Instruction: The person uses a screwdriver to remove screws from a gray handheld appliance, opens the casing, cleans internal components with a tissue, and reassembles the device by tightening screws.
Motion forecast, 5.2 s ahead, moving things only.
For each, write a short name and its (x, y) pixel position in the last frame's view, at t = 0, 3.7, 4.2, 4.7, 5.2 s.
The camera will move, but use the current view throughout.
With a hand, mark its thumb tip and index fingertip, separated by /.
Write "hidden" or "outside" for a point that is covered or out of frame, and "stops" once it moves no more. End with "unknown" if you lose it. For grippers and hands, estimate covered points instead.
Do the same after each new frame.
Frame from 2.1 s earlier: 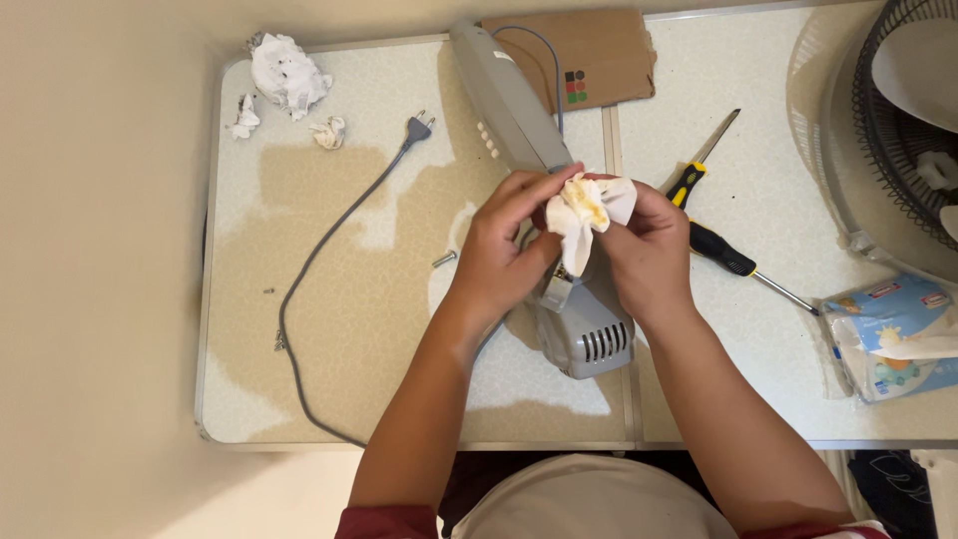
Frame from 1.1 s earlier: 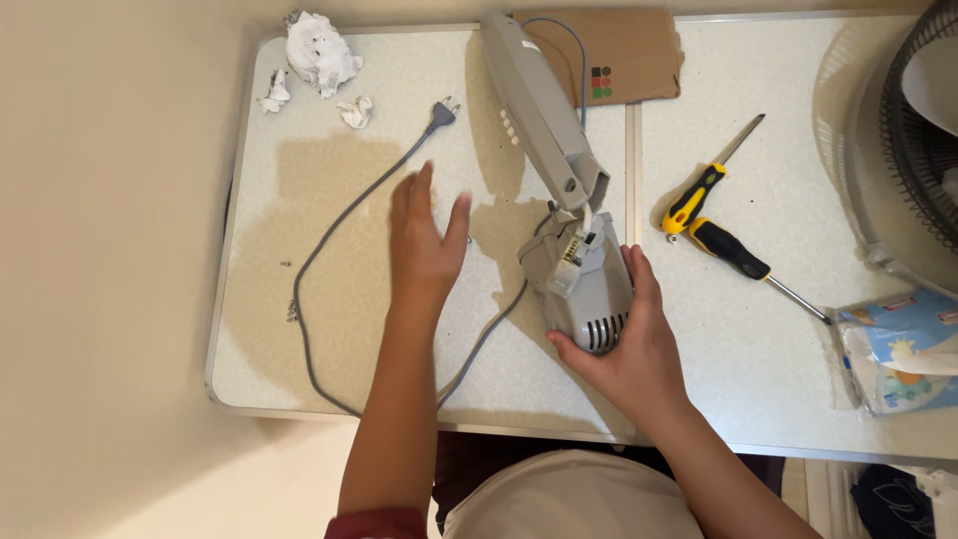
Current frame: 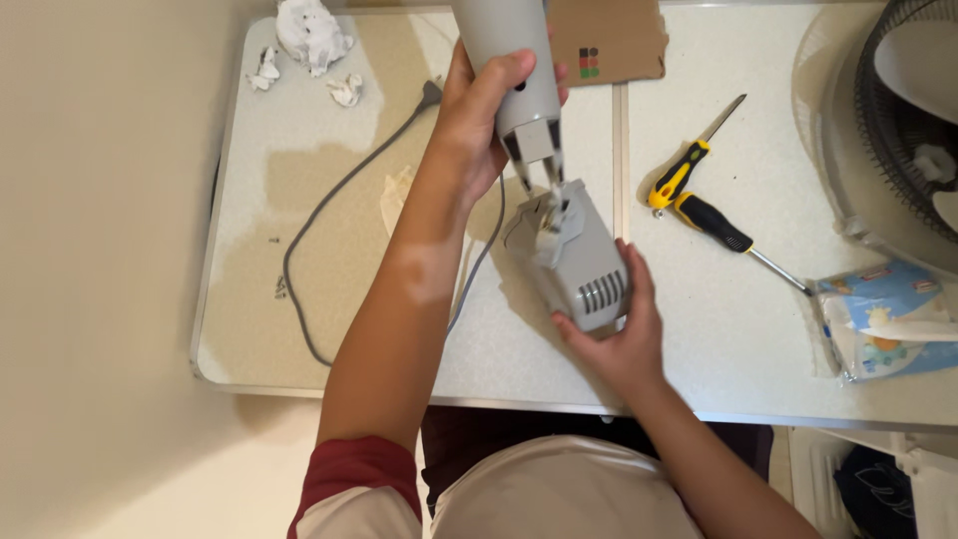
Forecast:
gray fan body with motor housing: (542, 172) (547, 215) (568, 205) (561, 194) (544, 189)
left hand: (523, 57)/(517, 23) (494, 108)/(502, 117) unknown
right hand: (558, 320)/(633, 244) (554, 226)/(586, 209) (561, 205)/(582, 224) (559, 201)/(574, 170) (554, 197)/(574, 169)

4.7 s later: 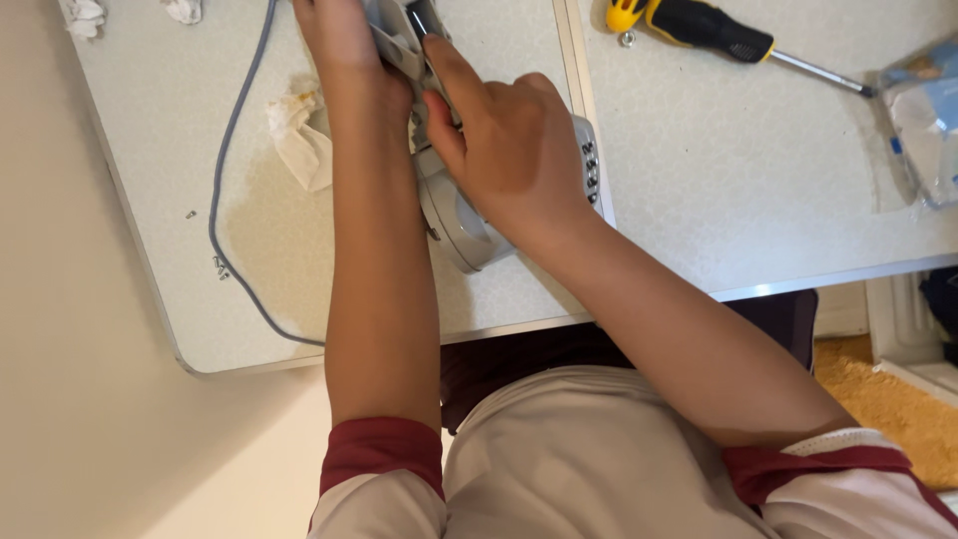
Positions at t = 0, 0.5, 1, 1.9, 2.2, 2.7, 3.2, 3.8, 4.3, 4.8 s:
gray fan body with motor housing: (427, 90) (418, 82) (433, 82) (445, 93) stops
yellow and black flathead screwdriver: (627, 12) (627, 12) (627, 12) outside outside outside (679, 73) (533, 152) (479, 180) (482, 168)
black and yellow Phillips screwdriver: (748, 43) (748, 43) (748, 43) (810, 103) (778, 99) (712, 92) stops
right hand: (433, 99)/(434, 45) (425, 95)/(431, 44) (426, 81)/(457, 41) (649, 32)/(619, 8) (637, 38)/outside outside (668, 79)/(763, 31) (504, 185)/(554, 156) (441, 205)/(461, 204) (443, 207)/(469, 210)

